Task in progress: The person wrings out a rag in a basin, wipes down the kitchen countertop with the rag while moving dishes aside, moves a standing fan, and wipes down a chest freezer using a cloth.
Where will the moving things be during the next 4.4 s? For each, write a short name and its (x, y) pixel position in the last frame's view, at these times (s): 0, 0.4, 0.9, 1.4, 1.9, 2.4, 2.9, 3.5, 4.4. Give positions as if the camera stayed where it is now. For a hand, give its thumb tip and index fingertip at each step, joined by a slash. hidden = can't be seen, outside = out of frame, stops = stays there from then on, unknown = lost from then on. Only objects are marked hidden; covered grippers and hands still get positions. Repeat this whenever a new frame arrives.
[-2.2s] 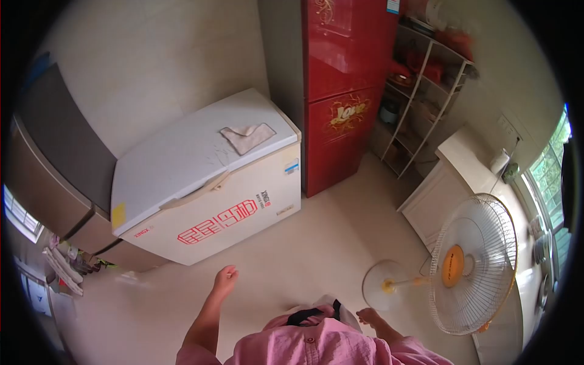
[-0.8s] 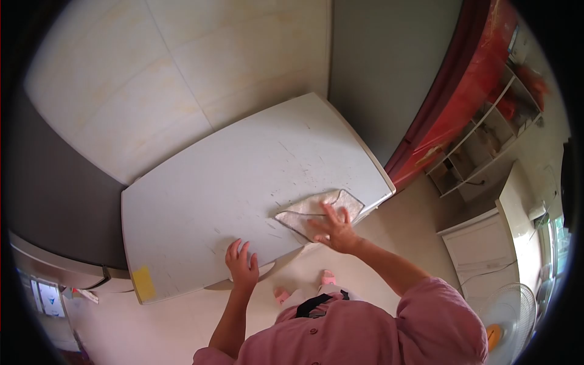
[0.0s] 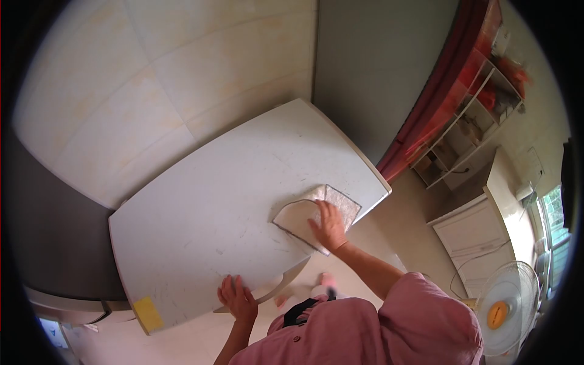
white cloth with gray trim: (317, 217) (315, 190) (351, 189) (309, 219) (367, 180) (292, 253) (374, 193) (352, 206) (322, 195)
left hand: (246, 290)/(238, 278) (246, 290)/(238, 278) (248, 289)/(238, 277) (317, 219)/(301, 201) (374, 193)/(373, 170) (291, 268)/(307, 249) (374, 208)/(385, 188) (352, 218)/(365, 204) (329, 204)/(332, 185)
right hand: (313, 221)/(318, 205) (292, 202)/(295, 182) (323, 193)/(335, 176) (355, 247)/(355, 234) (370, 312)/(370, 310) (341, 335)/(338, 335) (351, 337)/(347, 337) (361, 288)/(358, 286) (358, 250)/(365, 245)

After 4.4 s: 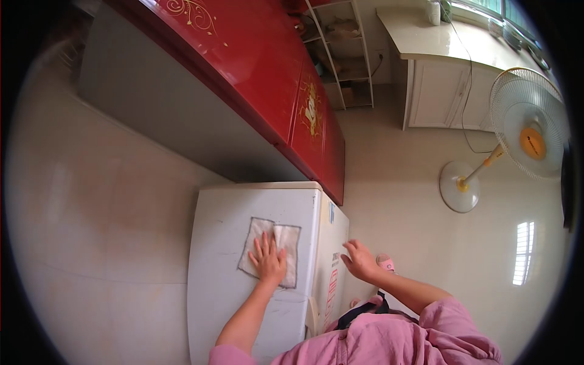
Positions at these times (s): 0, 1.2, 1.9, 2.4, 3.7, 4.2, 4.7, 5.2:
white cloth with gray trim: (269, 253) (261, 222) (228, 195) (238, 197) (297, 194) (311, 198) (297, 302) (294, 292)
left hand: (284, 250)/(273, 234) (274, 221)/(262, 206) (233, 185)/(220, 182) (244, 191)/(232, 182) (304, 186)/(298, 180) (323, 197)/(324, 188) (310, 311)/(306, 293) (311, 296)/(299, 278)
right hand: (342, 256)/(344, 245) (280, 221)/(287, 197) (279, 221)/(286, 198) (285, 222)/(288, 201) (317, 220)/(324, 201) (370, 269)/(375, 258) (355, 297)/(356, 288) (367, 302)/(367, 294)

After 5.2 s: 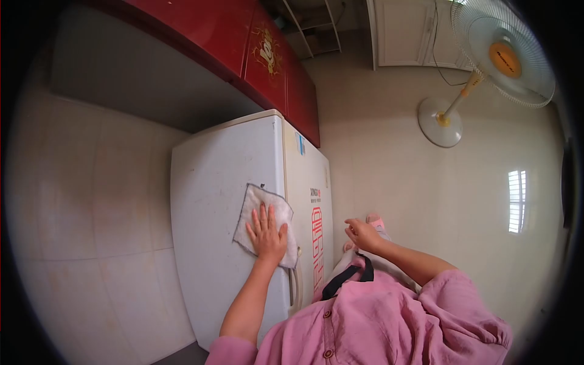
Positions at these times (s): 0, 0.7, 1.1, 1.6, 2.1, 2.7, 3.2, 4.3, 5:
white cloth with gray trim: (266, 224) (263, 216) (272, 268) (274, 250) (284, 276) (286, 252) (293, 261) (298, 244) (303, 261)
left hand: (284, 227)/(268, 208) (279, 212)/(264, 195) (287, 270)/(282, 253) (291, 248)/(285, 232) (299, 282)/(289, 267) (302, 264)/(300, 248) (309, 269)/(308, 259) (292, 265)/(275, 249) (291, 264)/(275, 250)
right hand: (347, 231)/(347, 223) (339, 235)/(341, 229) (335, 276)/(337, 270) (346, 260)/(347, 254) (330, 290)/(332, 287) (343, 271)/(344, 268) (342, 277)/(344, 274) (296, 259)/(296, 246) (300, 277)/(298, 264)

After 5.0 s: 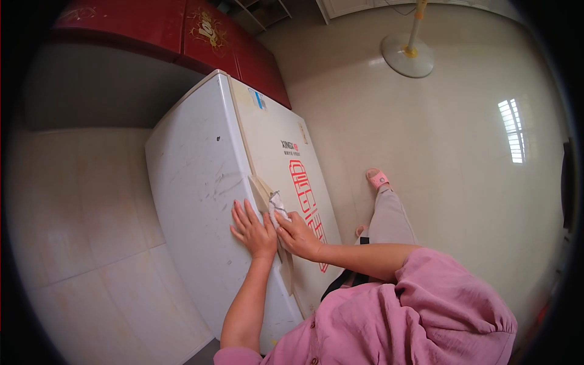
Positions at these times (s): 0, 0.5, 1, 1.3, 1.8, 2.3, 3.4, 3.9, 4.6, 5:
white cloth with gray trim: (278, 208) (260, 181) (259, 180) (270, 198) (271, 198) (271, 199) (266, 192) (265, 192) (256, 176) (254, 185)
right hand: (279, 228)/(274, 213) (259, 192)/(257, 184) (261, 191)/(258, 185) (271, 208)/(266, 202) (271, 208)/(267, 202) (271, 208)/(267, 203) (266, 202)/(263, 198) (267, 203)/(264, 198) (256, 181)/(253, 177) (263, 201)/(257, 196)

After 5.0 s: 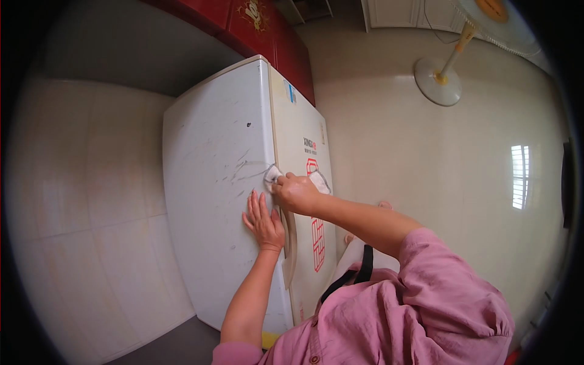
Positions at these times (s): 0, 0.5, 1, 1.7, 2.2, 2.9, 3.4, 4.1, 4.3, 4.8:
white cloth with gray trim: (277, 179) (276, 178) (276, 174) (278, 197) (278, 198) (329, 218) (306, 204) (293, 193) (285, 175) (284, 172)
right hand: (283, 196)/(278, 190) (283, 193)/(277, 188) (286, 185)/(276, 182) (287, 201)/(284, 200) (286, 208)/(281, 205) (331, 187)/(315, 197) (300, 191)/(294, 189) (292, 204)/(286, 194) (286, 189)/(280, 180) (286, 187)/(280, 178)

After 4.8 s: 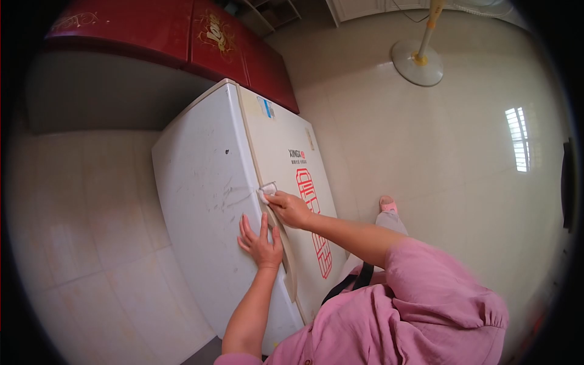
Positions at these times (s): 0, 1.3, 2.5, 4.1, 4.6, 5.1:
white cloth with gray trim: (268, 193) (293, 207) (280, 203) stops
right hand: (272, 207)/(265, 199) (283, 186)/(280, 195) (271, 196)/(269, 194) (270, 200)/(272, 198) (267, 195)/(268, 194) (265, 194)/(269, 192)

